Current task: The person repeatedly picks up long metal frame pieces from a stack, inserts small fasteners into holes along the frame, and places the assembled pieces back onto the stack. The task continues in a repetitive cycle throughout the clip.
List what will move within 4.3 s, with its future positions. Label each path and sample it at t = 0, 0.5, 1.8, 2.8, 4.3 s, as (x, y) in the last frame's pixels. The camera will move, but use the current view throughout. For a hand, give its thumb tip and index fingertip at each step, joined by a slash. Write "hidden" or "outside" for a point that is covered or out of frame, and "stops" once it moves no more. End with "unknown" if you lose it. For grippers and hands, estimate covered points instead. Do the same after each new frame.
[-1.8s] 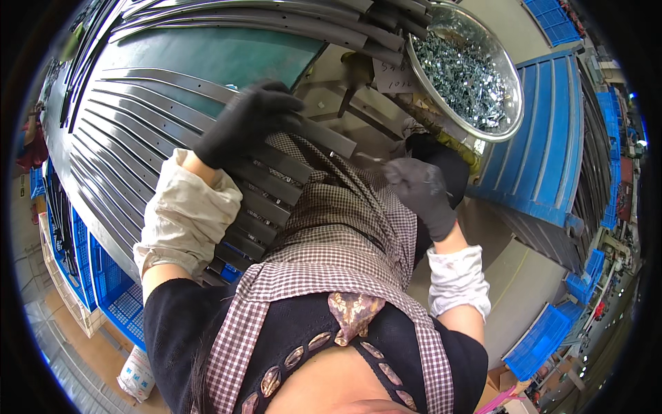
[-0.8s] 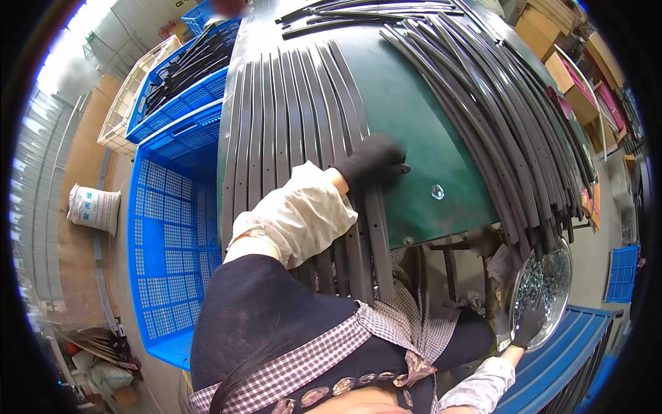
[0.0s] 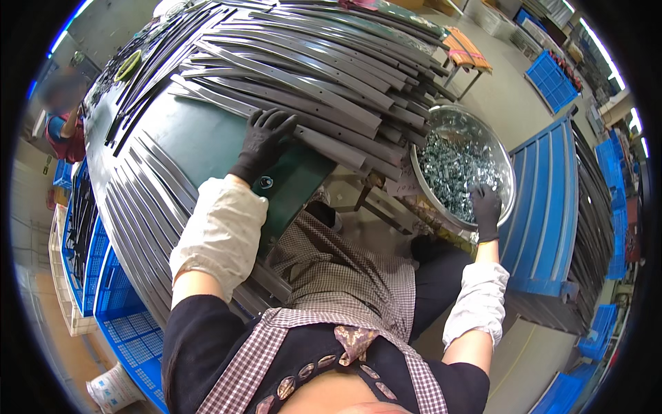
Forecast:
long dark metal strip: (264, 117) (256, 179) (267, 186) (267, 185) (192, 249)
thin metal insertion tool: hidden (465, 180) (357, 267) (384, 246) (438, 202)
small silver fastener clip: hidden hidden (340, 260) (369, 236) hidden
left hand: (292, 143)/(296, 118) (280, 193)/(288, 174) (332, 278)/(341, 271) (320, 224)/(334, 207) (260, 294)/(266, 284)
right hand: (473, 188)/(478, 189) (453, 185)/(451, 180) (347, 287)/(350, 256) (384, 255)/(387, 255) (440, 210)/(443, 205)

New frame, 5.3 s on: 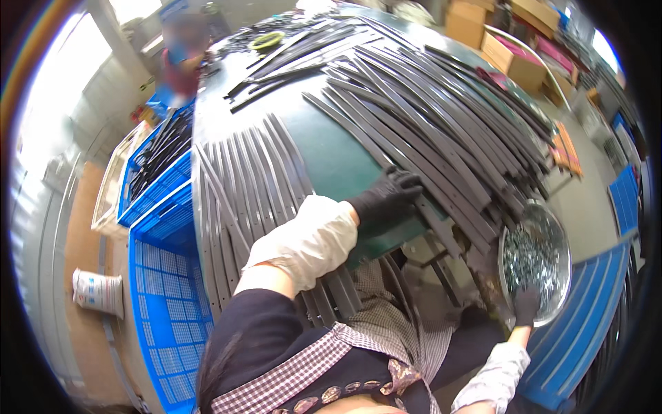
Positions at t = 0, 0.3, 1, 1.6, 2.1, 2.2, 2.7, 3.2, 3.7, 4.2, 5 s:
long dark metal strip: (388, 166) (376, 206) (384, 217) (384, 217) (382, 217) (382, 217) (383, 218) (379, 214) (331, 241) hidden hidden
long dark metal strip: (419, 129) (419, 129) (419, 129) (419, 129) (419, 129) (419, 129) (419, 129) (419, 129) (419, 129) (376, 174) (374, 213)
thin metal insertion tool: hidden hidden (420, 319) (437, 308) (448, 294) (446, 294) (448, 302) (432, 302) (503, 285) (497, 289) (485, 296)
small silver fastener clip: hidden hidden (411, 306) (414, 317) (432, 301) (428, 300) hidden hidden hidden hidden hidden
left hand: (403, 214)/(412, 193) (382, 229)/(397, 217) (397, 314)/(416, 306) (402, 311)/(425, 307) (409, 272)/(427, 258) (407, 274)/(429, 262) (405, 273)/(429, 263) (402, 270)/(424, 262) (348, 297)/(377, 291) (390, 209)/(410, 199) (400, 277)/(422, 262)
right hand: (517, 287)/(523, 280) (523, 277)/(526, 278) (406, 322)/(406, 312) (415, 321)/(408, 311) (434, 306)/(444, 287) (430, 305)/(436, 286) (444, 308)/(445, 306) (431, 308)/(434, 307) (501, 288)/(507, 288) (511, 282)/(517, 277) (467, 304)/(467, 297)

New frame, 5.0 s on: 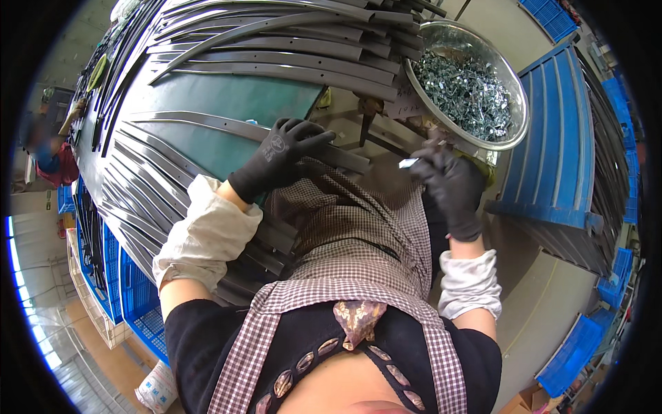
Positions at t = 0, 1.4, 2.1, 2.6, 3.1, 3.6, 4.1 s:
long dark metal strip: (248, 130) (259, 131) (255, 132) (245, 134) (175, 218) hidden hidden
long dark metal strip: (253, 26) (253, 26) (253, 26) (253, 26) (253, 26) (258, 29) (275, 8)
long dark metal strip: (284, 71) (284, 71) (284, 71) (284, 71) (284, 71) (284, 71) (265, 87)
thin metal insertion tool: (434, 143) (374, 179) (379, 182) (409, 172) (465, 104) hidden hidden
small silver fastener clip: (408, 164) (351, 175) hidden hidden hidden hidden hidden
left hand: (322, 174)/(333, 144) (330, 176)/(344, 150) (327, 173)/(342, 148) (322, 175)/(338, 151) (268, 244)/(278, 222) (292, 45)/(285, 17) (271, 94)/(280, 78)
right hand: (417, 162)/(413, 154) (371, 185)/(370, 165) (385, 189)/(388, 190) (416, 181)/(416, 179) (457, 109)/(462, 103) (462, 114)/(467, 105) (465, 118)/(472, 110)

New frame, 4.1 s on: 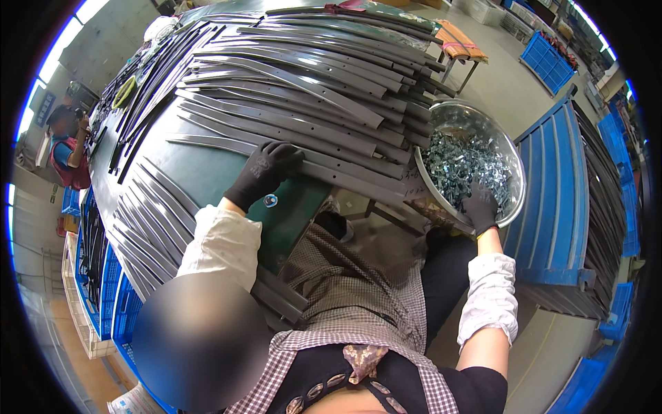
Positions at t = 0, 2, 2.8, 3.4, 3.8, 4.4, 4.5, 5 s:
long dark metal strip: (284, 160) (269, 201) (272, 200) (273, 200) (271, 200) (230, 202) (222, 221) hidden
thin metal insertion tool: hidden (357, 276) (369, 245) (386, 250) (371, 251) (422, 227) (424, 221) hidden
small silver fastener clip: hidden (348, 273) (350, 239) hidden hidden hidden hidden hidden
left hand: (290, 169)/(300, 155) (335, 299)/(344, 292) (328, 242)/(344, 220) (329, 241)/(346, 218) (326, 239)/(344, 220) (279, 234)/(286, 216) (275, 246)/(282, 228) (319, 113)/(334, 94)
right hand: (464, 195)/(471, 187) (346, 308)/(347, 270) (361, 259)/(367, 235) (387, 257)/(387, 254) (374, 261)/(377, 255) (423, 236)/(430, 234) (423, 232)/(429, 230) (389, 232)/(391, 226)

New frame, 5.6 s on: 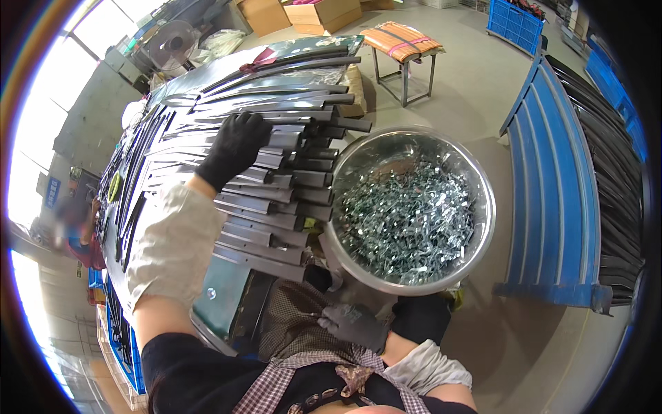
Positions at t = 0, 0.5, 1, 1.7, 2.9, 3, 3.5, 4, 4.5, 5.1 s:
long dark metal strip: hidden hidden hidden (226, 259) (225, 274) stops
thin metal insertion tool: hidden hidden (327, 297) hidden (300, 340) (304, 339) (301, 343) hidden hidden (335, 335)
small silver fastener clip: hidden hidden hidden hidden (294, 348) (292, 349) (293, 343) (299, 349) (305, 356) (327, 339)
left hand: (265, 135)/(267, 129) (318, 73)/(323, 67) (276, 139)/(281, 124) (241, 276)/(237, 259) (289, 358)/(291, 343) (287, 356)/(290, 343) (284, 357)/(292, 352) (289, 351)/(297, 346) (300, 345)/(299, 340) (273, 307)/(280, 297)
right hand: (321, 320)/(331, 317) (322, 317)/(330, 315) (329, 306)/(338, 303) (418, 237)/(428, 214) (295, 357)/(292, 344) (296, 358)/(296, 339) (294, 366)/(295, 348) (298, 366)/(294, 339) (302, 362)/(303, 338) (328, 344)/(335, 324)

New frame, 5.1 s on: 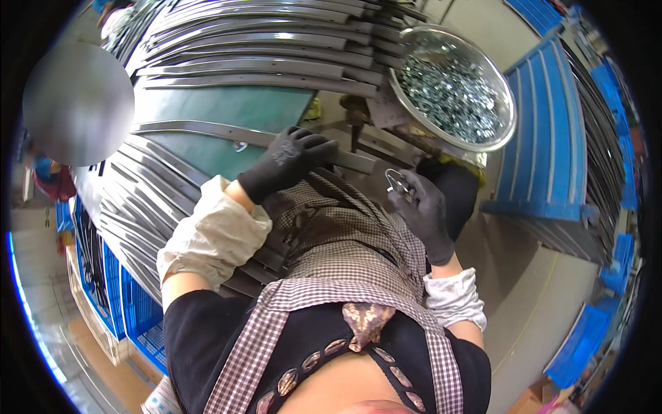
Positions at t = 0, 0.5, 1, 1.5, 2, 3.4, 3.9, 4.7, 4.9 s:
long dark metal strip: (253, 137) (258, 132) (257, 133) (256, 133) (223, 174) hidden hidden hidden hidden
long dark metal strip: (261, 80) (261, 80) (261, 80) (261, 80) (261, 80) (244, 129) (247, 131) stops
thin metal insertion tool: (401, 184) (376, 193) (388, 173) (372, 179) (434, 144) hidden hidden (358, 191) (374, 185)
small silver fastener clip: (391, 189) (360, 190) hidden hidden hidden hidden hidden hidden hidden
small silver fastener clip: hidden hidden hidden hidden hidden hidden (411, 149) (357, 206) (362, 203)
left hand: (321, 159)/(337, 143) (318, 168)/(333, 148) (316, 163)/(332, 145) (315, 162)/(331, 146) (298, 215)/(316, 192) (313, 157)/(324, 134) (331, 190)/(341, 159) (331, 208)/(347, 189) (322, 172)/(333, 145)
right hand: (393, 194)/(400, 173) (372, 194)/(375, 171) (389, 183)/(391, 179) (377, 188)/(382, 185) (439, 147)/(444, 147) (458, 123)/(462, 122) (412, 170)/(408, 160) (353, 226)/(354, 201) (364, 209)/(365, 181)

